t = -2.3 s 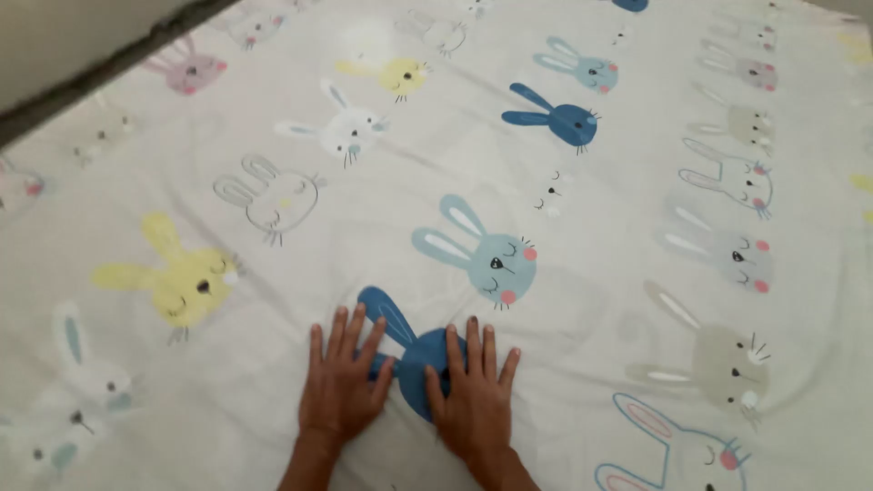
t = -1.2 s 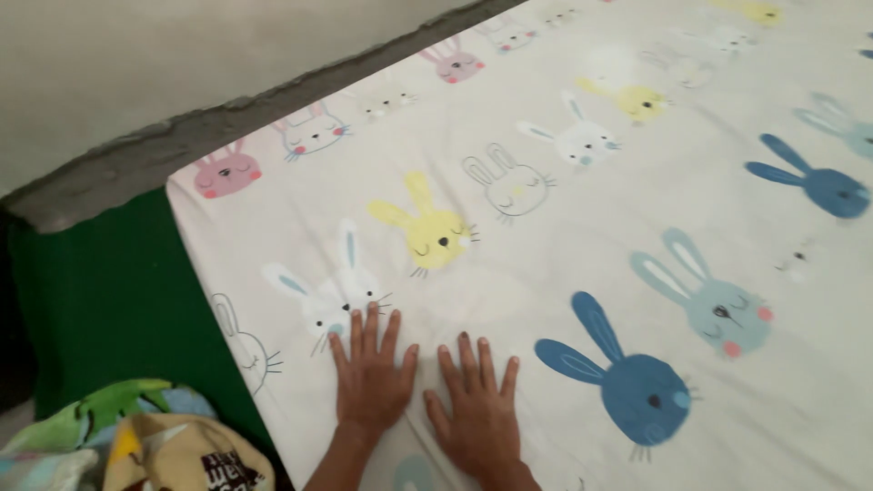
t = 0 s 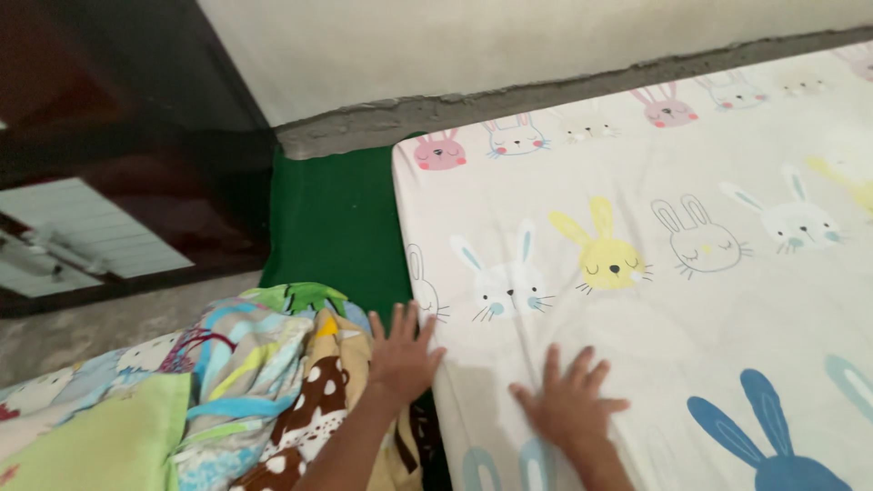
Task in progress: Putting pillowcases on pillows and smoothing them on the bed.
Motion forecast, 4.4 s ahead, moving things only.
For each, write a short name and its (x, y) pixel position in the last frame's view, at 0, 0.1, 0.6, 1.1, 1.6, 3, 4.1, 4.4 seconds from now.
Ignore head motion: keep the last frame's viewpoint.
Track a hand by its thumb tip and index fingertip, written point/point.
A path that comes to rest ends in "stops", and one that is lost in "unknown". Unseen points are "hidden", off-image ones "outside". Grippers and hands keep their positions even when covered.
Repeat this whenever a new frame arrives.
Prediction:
green frog-print pillow: (89, 457) (89, 457) (89, 457) (89, 457) (89, 457) outside outside outside
left hand: (442, 349)/(431, 313) (407, 352)/(391, 315) (340, 358)/(340, 342) (238, 366)/(225, 351) (251, 365)/(229, 349) (169, 395)/(153, 374) outside (83, 440)/(53, 453)
right hand: (515, 385)/(558, 348) (487, 405)/(529, 357) (475, 417)/(509, 360) (469, 422)/(502, 365) (374, 407)/(389, 355) (210, 419)/(201, 387) (49, 449)/(62, 407) (248, 379)/(271, 363)

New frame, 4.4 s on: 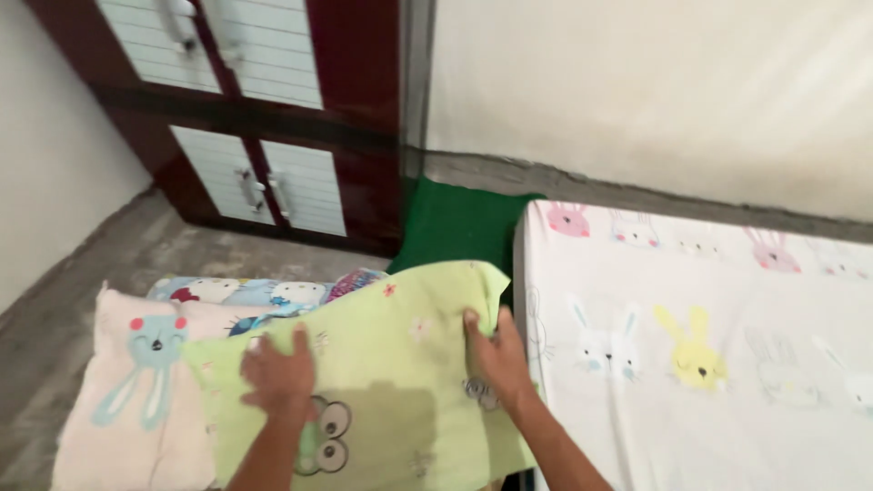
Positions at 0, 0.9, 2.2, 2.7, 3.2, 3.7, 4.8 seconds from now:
green frog-print pillow: (368, 389) (663, 417) outside outside outside outside outside
left hand: (303, 330)/(268, 335) (389, 278)/(373, 286) (831, 435)/(861, 438) outside outside outside outside
right hand: (472, 316)/(478, 312) (729, 339)/(707, 328) outside outside outside outside outside

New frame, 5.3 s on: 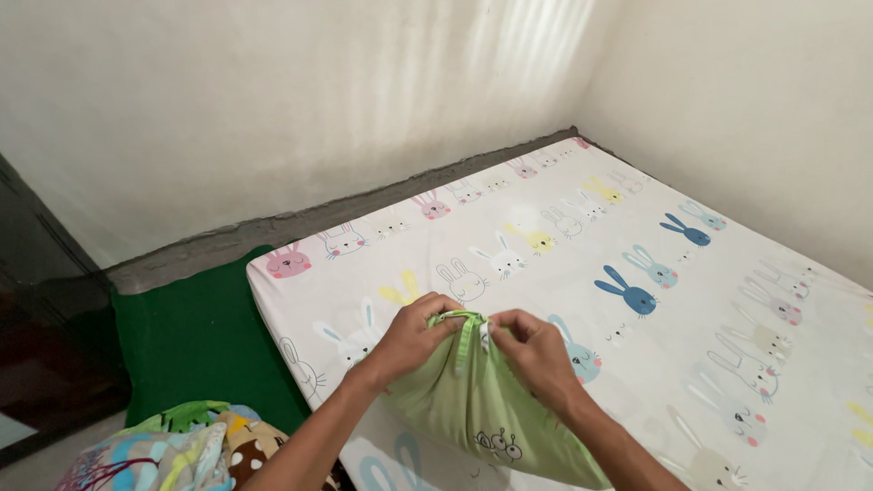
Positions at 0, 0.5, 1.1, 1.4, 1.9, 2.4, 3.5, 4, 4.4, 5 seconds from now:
green frog-print pillow: (477, 406) (473, 402) (470, 416) (470, 421) (470, 391) (458, 409) (454, 419) (454, 421) (456, 413) (446, 390)
left hand: (462, 322)/(464, 318) (450, 327)/(462, 317) (472, 331)/(471, 324) (475, 340)/(470, 328) (449, 306)/(445, 302) (503, 369)/(491, 329) (486, 338)/(481, 353) (488, 338)/(485, 355) (492, 341)/(491, 356) (509, 333)/(510, 332)
right hand: (490, 335)/(484, 336) (491, 313)/(490, 313) (491, 325)/(489, 326) (496, 317)/(494, 320) (516, 377)/(510, 369) (526, 363)/(527, 347) (541, 369)/(525, 366) (509, 365)/(507, 377) (534, 336)/(527, 354) (518, 414)/(533, 335)

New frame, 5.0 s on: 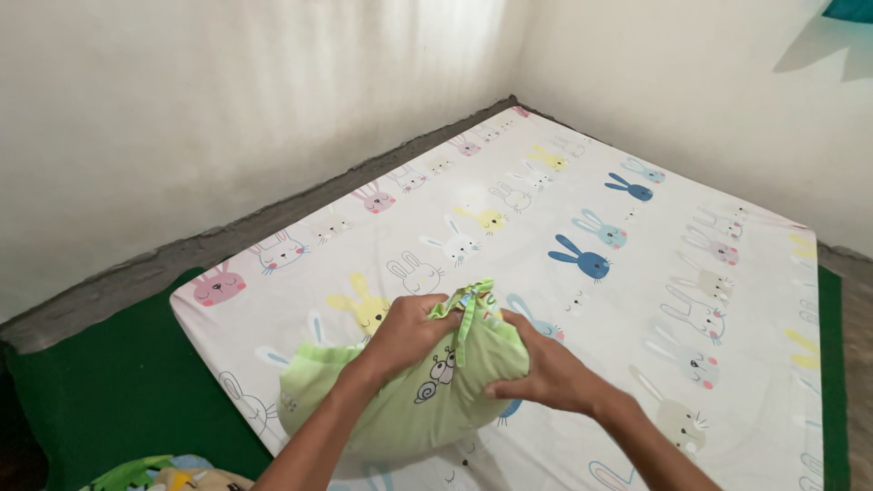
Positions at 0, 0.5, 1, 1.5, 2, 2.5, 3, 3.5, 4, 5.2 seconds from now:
green frog-print pillow: (409, 389) (424, 342) (526, 349) (517, 405) (500, 371) (505, 369) (497, 361) (494, 382) (538, 327) (558, 318)
left hand: (466, 317)/(467, 315) (483, 226)/(476, 222) (488, 229)/(501, 219) (435, 353)/(422, 331) (479, 348)/(457, 322) (478, 328)/(448, 307) (465, 318)/(448, 314) (460, 335)/(435, 319) (518, 293)/(502, 273) (517, 279)/(505, 267)
right hand: (488, 398)/(492, 312) (497, 282)/(498, 262) (491, 286)/(509, 261) (503, 396)/(522, 369) (533, 370)/(547, 346) (548, 359)/(564, 342) (538, 354)/(557, 338) (548, 390)/(581, 375) (577, 337)/(604, 314) (587, 323)/(608, 309)

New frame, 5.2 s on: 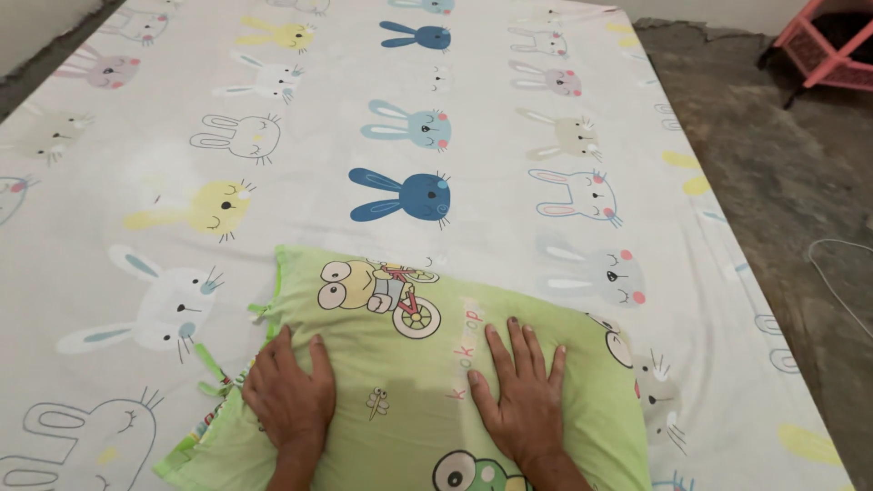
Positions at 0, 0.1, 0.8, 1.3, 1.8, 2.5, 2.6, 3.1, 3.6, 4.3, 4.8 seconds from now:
green frog-print pillow: (423, 389) (421, 382) (446, 360) (455, 369) (470, 377) (499, 258) (503, 255) (515, 251) (514, 219) (505, 213) (532, 211)
left hand: (316, 342)/(284, 328) (315, 342)/(281, 328) (307, 351)/(285, 349) (328, 355)/(296, 358) (323, 330)/(313, 326) (445, 195)/(405, 182) (462, 201)/(418, 188) (448, 193)/(400, 181) (424, 177)/(380, 168) (412, 203)/(375, 190) (429, 169)/(391, 181)
right hand: (472, 378)/(492, 328) (477, 371)/(494, 324) (487, 375)/(498, 326) (499, 374)/(509, 333) (598, 364)/(646, 355) (569, 219)/(593, 197) (566, 219)/(588, 194) (576, 195)/(592, 171) (586, 195)/(591, 174) (581, 198)/(594, 176) (605, 177)/(614, 194)

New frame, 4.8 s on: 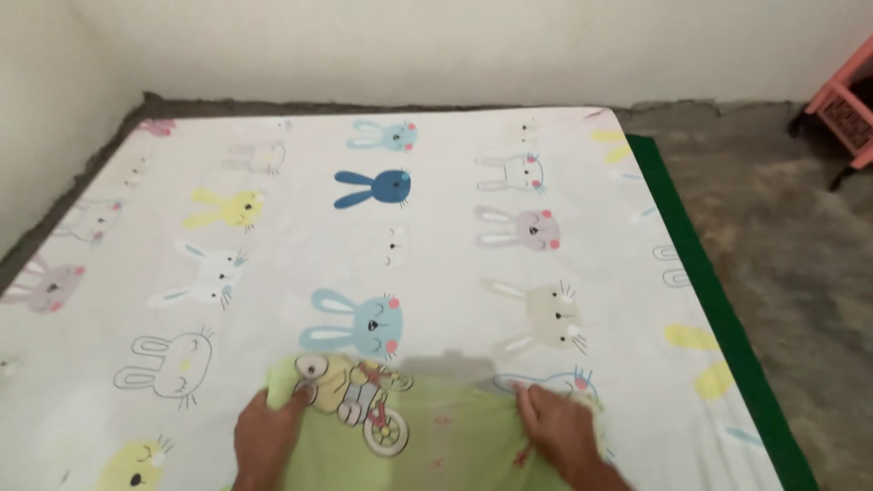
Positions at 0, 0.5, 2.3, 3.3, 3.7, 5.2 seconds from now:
green frog-print pillow: (430, 439) (445, 293) (435, 266) (439, 253) (441, 247) (478, 155)
left hand: (310, 388)/(274, 398) (406, 274)/(380, 247) unknown
right hand: (516, 394)/(532, 410) (497, 260)/(513, 227) (509, 268)/(511, 260) unknown

